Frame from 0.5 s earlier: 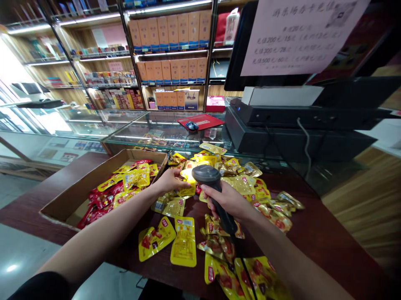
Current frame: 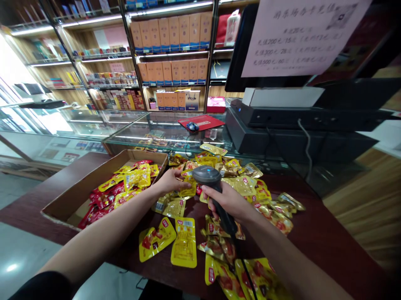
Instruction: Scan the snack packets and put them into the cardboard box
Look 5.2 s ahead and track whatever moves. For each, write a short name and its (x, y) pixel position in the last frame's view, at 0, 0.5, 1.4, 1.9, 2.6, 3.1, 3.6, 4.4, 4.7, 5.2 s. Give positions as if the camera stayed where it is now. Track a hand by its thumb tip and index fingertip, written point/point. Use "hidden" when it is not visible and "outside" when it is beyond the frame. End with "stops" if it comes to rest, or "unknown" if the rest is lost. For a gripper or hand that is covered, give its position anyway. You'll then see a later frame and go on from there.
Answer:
yellow snack packet: (187, 183) (179, 170) (129, 178) hidden hidden hidden hidden hidden hidden hidden
yellow snack packet: (184, 242) (184, 242) (184, 242) (189, 205) (189, 191) (189, 191) (189, 191) (129, 180) hidden hidden
left hand: (194, 186)/(191, 181) (186, 173)/(181, 168) (174, 202)/(171, 190) (191, 211)/(186, 197) (195, 191)/(190, 182) (195, 191)/(189, 182) (195, 189)/(189, 182) (127, 172)/(123, 166) (153, 179)/(151, 174) (171, 250)/(169, 221)
right hand: (200, 187)/(207, 195) (202, 184)/(209, 194) (197, 191)/(204, 200) (201, 187)/(207, 195) (195, 192)/(201, 199) (196, 194)/(201, 200) (195, 192)/(201, 199) (195, 194)/(202, 202) (195, 195)/(203, 204) (197, 192)/(205, 200)

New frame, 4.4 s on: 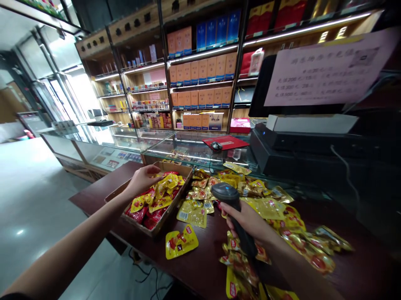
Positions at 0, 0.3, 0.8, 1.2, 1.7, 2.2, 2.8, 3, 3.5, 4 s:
black handheld barcode scanner: (230, 203) (230, 203) (232, 202) (236, 198) (227, 200) (226, 208) (224, 207) (224, 207) (233, 214) (216, 211)
yellow snack packet with red picture: (181, 242) (181, 242) (184, 244) (207, 212) (209, 194) (208, 195) (210, 195) (209, 195) (198, 186) (154, 188)
left hand: (164, 178)/(160, 173) (182, 187)/(180, 182) (192, 256)/(192, 229) (213, 219)/(216, 207) (216, 196)/(216, 189) (214, 196)/(215, 186) (214, 198)/(215, 188) (214, 197)/(215, 187) (203, 185)/(203, 179) (152, 173)/(153, 168)
right hand: (219, 202)/(225, 212) (219, 203)/(225, 214) (221, 201)/(228, 210) (225, 198)/(231, 207) (215, 198)/(221, 210) (214, 204)/(220, 217) (211, 204)/(216, 217) (211, 204)/(217, 216) (217, 211)/(227, 220) (201, 211)/(211, 221)

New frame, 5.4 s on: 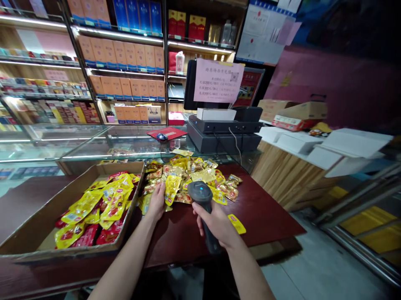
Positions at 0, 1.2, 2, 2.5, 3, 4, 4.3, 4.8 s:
black handheld barcode scanner: (202, 202) (180, 221) (182, 217) (165, 203) (176, 205) (197, 210) (192, 206) (189, 207)
yellow snack packet with red picture: (172, 188) (175, 186) (171, 183) (103, 176) (114, 190) hidden hidden hidden
yellow snack packet with red picture: (236, 224) (236, 224) (236, 224) (236, 224) (236, 224) (173, 191) stops
left hand: (168, 184)/(169, 184) (174, 188)/(171, 187) (173, 186)/(169, 185) (109, 181)/(103, 177) (168, 199)/(167, 194) (172, 193)/(173, 190) (173, 194)/(174, 189) (175, 196)/(176, 190)
right hand: (193, 204)/(196, 209) (172, 226)/(176, 231) (172, 223)/(177, 224) (152, 210)/(160, 208) unknown

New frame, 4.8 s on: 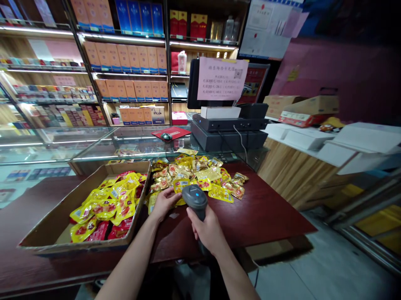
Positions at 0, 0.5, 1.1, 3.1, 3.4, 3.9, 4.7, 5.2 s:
black handheld barcode scanner: (196, 204) (197, 203) (202, 198) (200, 215) (193, 219) (191, 218) (192, 160) (177, 175)
yellow snack packet with red picture: (180, 191) (181, 191) (149, 168) hidden hidden hidden hidden hidden
yellow snack packet: hidden hidden hidden (181, 185) (181, 185) (181, 185) (176, 152) (165, 153)
left hand: (182, 194)/(182, 188) (183, 195)/(182, 189) (151, 173)/(147, 165) (183, 187)/(180, 186) (182, 188)/(180, 185) (183, 188)/(180, 186) (178, 156)/(177, 157) (168, 153)/(166, 155)
right hand: (189, 208)/(192, 211) (189, 208)/(192, 209) (193, 203)/(196, 204) (193, 222)/(195, 219) (188, 226)/(188, 218) (187, 227)/(187, 216) (186, 166)/(185, 164) (177, 182)/(173, 178)

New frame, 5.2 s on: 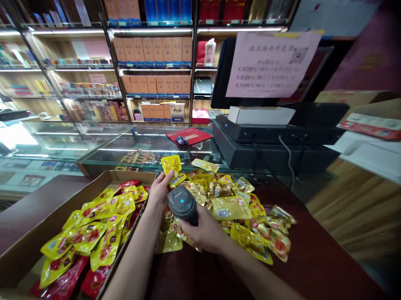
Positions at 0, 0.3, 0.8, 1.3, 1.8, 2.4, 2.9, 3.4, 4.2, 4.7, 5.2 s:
black handheld barcode scanner: (184, 208) (184, 208) (186, 207) (190, 202) (229, 185) (245, 179) (254, 175) (244, 176) (231, 182) (223, 184) (225, 182)
yellow snack packet: (172, 169) (175, 170) (175, 171) (178, 166) (104, 171) hidden hidden hidden hidden hidden hidden
yellow snack packet: hidden hidden hidden hidden hidden hidden hidden hidden (184, 194) (189, 181) (199, 192)
left hand: (176, 171)/(174, 170) (177, 172)/(176, 172) (179, 173)/(176, 173) (182, 171)/(179, 171) (115, 179)/(106, 173) (181, 178)/(178, 172) (202, 179)/(204, 171) (201, 181)/(202, 182) (182, 187)/(180, 186) (186, 176)/(179, 178) (201, 191)/(201, 190)
right hand: (181, 220)/(177, 211) (182, 221)/(178, 209) (184, 220)/(180, 209) (186, 215)/(183, 200) (214, 188)/(218, 198) (230, 178)/(232, 189) (241, 173)/(244, 183) (232, 175)/(236, 182) (219, 182)/(225, 187) (213, 184)/(213, 181) (215, 183)/(212, 180)

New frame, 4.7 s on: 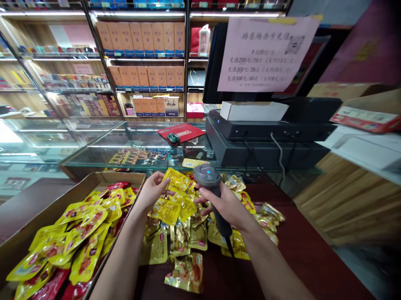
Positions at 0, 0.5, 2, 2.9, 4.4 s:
black handheld barcode scanner: (211, 187) (212, 186) (195, 198) (198, 209) (204, 193)
yellow snack packet: (177, 183) (188, 195) (175, 189) (70, 229) hidden
yellow snack packet: hidden hidden (168, 213) (168, 213) (181, 197)
left hand: (173, 179)/(167, 181) (188, 196)/(190, 193) (177, 187)/(173, 182) (72, 196)/(65, 187) (183, 182)/(178, 178)
right hand: (199, 188)/(200, 185) (202, 188)/(199, 183) (182, 204)/(190, 208) (180, 220)/(190, 223) (191, 197)/(197, 204)

